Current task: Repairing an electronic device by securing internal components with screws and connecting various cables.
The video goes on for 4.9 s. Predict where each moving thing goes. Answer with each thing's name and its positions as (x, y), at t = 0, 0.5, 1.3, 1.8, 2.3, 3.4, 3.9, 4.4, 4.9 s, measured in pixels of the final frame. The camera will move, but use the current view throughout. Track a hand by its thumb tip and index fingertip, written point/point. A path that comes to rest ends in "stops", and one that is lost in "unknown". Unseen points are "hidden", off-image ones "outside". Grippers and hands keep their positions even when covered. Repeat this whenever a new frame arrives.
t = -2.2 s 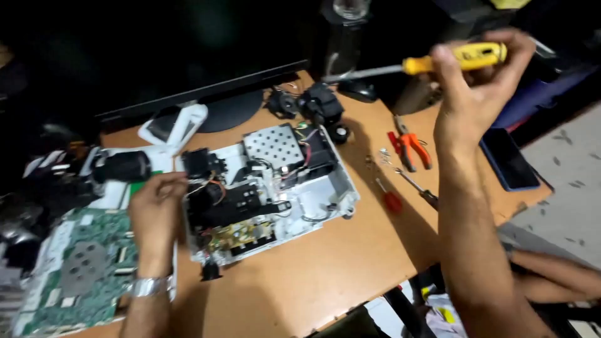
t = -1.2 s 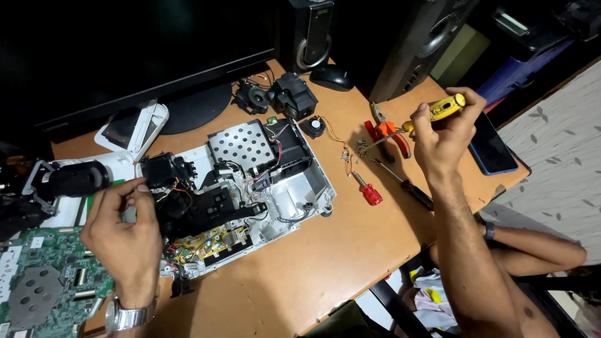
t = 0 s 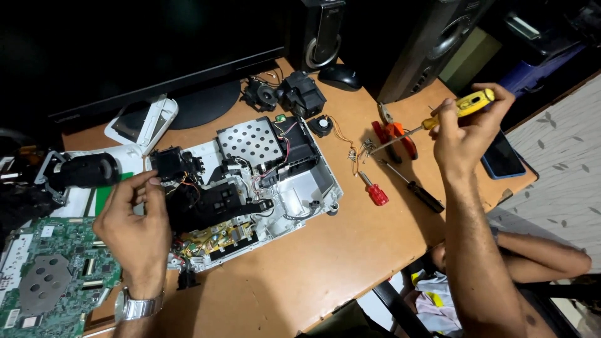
yellow-handled screwdriver: (439, 119) (432, 116) (379, 127) (369, 138) (358, 138) (326, 142) (230, 107) (187, 115) (186, 121)
small silver screw: hidden (364, 147) (282, 187) (270, 193) (266, 194) (257, 199) hidden hidden hidden
left hand: (149, 182)/(153, 174) (155, 182)/(160, 176) (296, 188)/(293, 175) (274, 193)/(277, 183) (271, 194)/(274, 185) (268, 197)/(268, 187) (223, 188)/(224, 174) (127, 188)/(128, 166) (134, 186)/(136, 169)
right hand: (453, 100)/(476, 91) (446, 97)/(466, 94) (399, 97)/(421, 90) (385, 107)/(413, 99) (373, 107)/(400, 98) (323, 132)/(349, 95) (205, 152)/(202, 134) (172, 144)/(179, 135) (175, 149)/(176, 135)

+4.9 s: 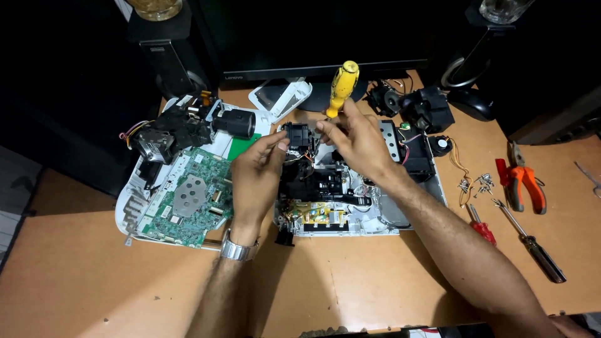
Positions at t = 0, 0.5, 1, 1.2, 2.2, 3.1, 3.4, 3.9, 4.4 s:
yellow-handled screwdriver: (336, 103) (331, 105) (315, 104) (311, 101) (316, 108) (315, 110) (314, 109) (324, 114) (321, 107)
left hand: (281, 145)/(285, 131) (283, 145)/(288, 131) (309, 128)/(297, 112) (328, 108)/(314, 92) (326, 123)/(329, 125) (316, 136)/(317, 134) (306, 134)/(318, 133) (322, 136)/(321, 137) (315, 134)/(314, 137)
right hand: (318, 125)/(322, 113) (315, 127)/(315, 115) (305, 130)/(317, 123) (305, 124)/(319, 125) (315, 108)/(318, 81) (322, 119)/(303, 91) (309, 110)/(309, 82) (300, 110)/(347, 98) (315, 106)/(323, 79)

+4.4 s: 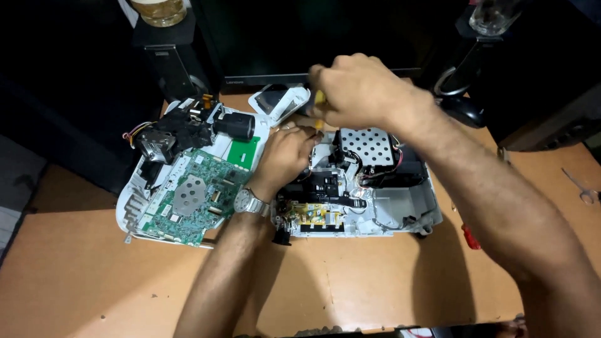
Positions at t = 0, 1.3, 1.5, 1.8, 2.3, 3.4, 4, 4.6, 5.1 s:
yellow-handled screwdriver: (319, 113) (320, 112) (316, 114) (315, 112) (316, 114) (316, 108) (451, 100) (586, 207) (570, 207)
left hand: (313, 138)/(313, 141) (316, 139)/(314, 142) (307, 146)/(319, 133) (310, 141)/(310, 151) (311, 143)/(313, 147) (307, 145)/(312, 145) (316, 144)/(324, 134) (358, 194)/(378, 187) (356, 195)/(375, 182)
right hand: (314, 111)/(322, 86) (327, 115)/(314, 100) (318, 102)/(328, 87) (307, 120)/(308, 95) (307, 124)/(303, 97) (302, 115)/(315, 91) (458, 80)/(502, 73) outside (595, 195)/outside

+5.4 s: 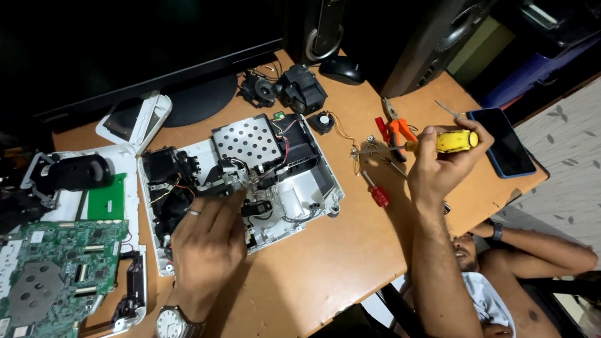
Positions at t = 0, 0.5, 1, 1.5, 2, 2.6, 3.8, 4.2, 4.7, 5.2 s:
yellow-handled screwdriver: (424, 145) (432, 145) (398, 139) (352, 152) (328, 141) (310, 127) (312, 128) (309, 128) (310, 128) (315, 126)
small silver screw: (354, 153) (338, 155) (267, 176) (235, 195) (219, 201) (204, 194) (230, 185) (231, 186) (235, 186) (237, 185)
left hand: (228, 209)/(244, 189) (184, 204)/(193, 184) (255, 201)/(257, 182) (235, 199)/(242, 182) (224, 197)/(230, 186) (195, 188)/(203, 179) (230, 224)/(235, 194) (227, 224)/(236, 200) (230, 226)/(241, 188) (215, 201)/(242, 188)
right hand: (435, 127)/(459, 126) (453, 127)/(476, 125) (422, 112)/(448, 98) (365, 123)/(399, 110) (326, 103)/(369, 88) (305, 85)/(357, 62) (301, 98)/(346, 67) (300, 99)/(342, 69) (301, 99)/(341, 71) (308, 94)/(348, 66)

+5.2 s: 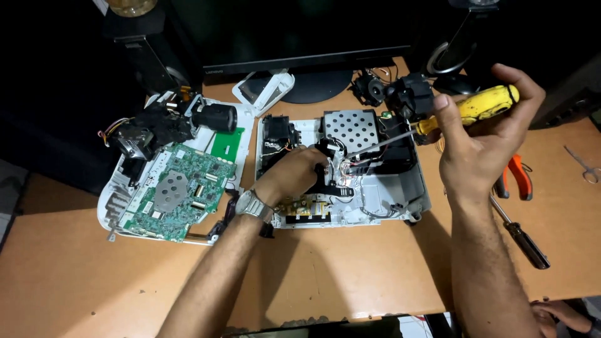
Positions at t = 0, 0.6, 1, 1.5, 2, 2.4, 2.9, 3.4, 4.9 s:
yellow-handled screwdriver: (438, 123) (432, 123) (430, 124) (427, 124) (394, 130) (373, 132) (364, 130) (324, 118) (321, 115)
small silver screw: (346, 157) (343, 157) (345, 159) (341, 159) (329, 163) (322, 164) (319, 163) hidden hidden
left hand: (305, 172)/(329, 169) (300, 180)/(329, 174) (305, 185)/(327, 173) (302, 182)/(325, 178) (299, 179)/(327, 171) (297, 189)/(326, 172) stops
right hand: (441, 92)/(496, 73) (433, 97)/(484, 76) (430, 97)/(481, 77) (429, 97)/(480, 77) (386, 112)/(427, 82) (361, 121)/(395, 90) (357, 117)/(385, 85) (306, 117)/(331, 97) (304, 104)/(336, 83)

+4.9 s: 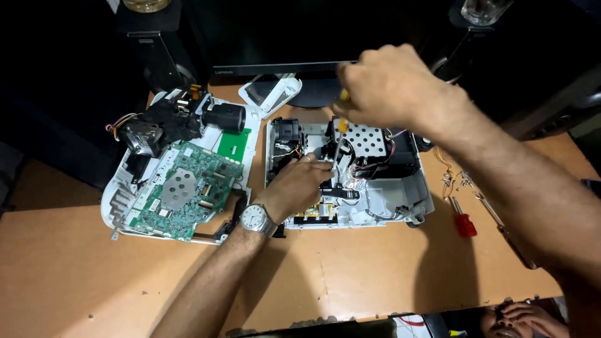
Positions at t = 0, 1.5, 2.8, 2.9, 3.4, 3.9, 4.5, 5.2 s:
yellow-handled screwdriver: (343, 118) (351, 122) (338, 120) (341, 123) (346, 120) (381, 115) (431, 138) (433, 139)
left hand: (305, 188)/(335, 177) (307, 190)/(336, 174) (312, 186)/(335, 176) (313, 187)/(334, 179) (319, 199)/(331, 191) (332, 209)/(357, 206) (340, 214)/(355, 208) (354, 197)/(363, 202)
right hand: (328, 107)/(358, 88) (336, 112)/(381, 97) (335, 116)/(333, 94) (342, 101)/(354, 86) (339, 110)/(352, 84) (374, 95)/(407, 92) (432, 122)/(457, 122) (451, 122)/(465, 120)

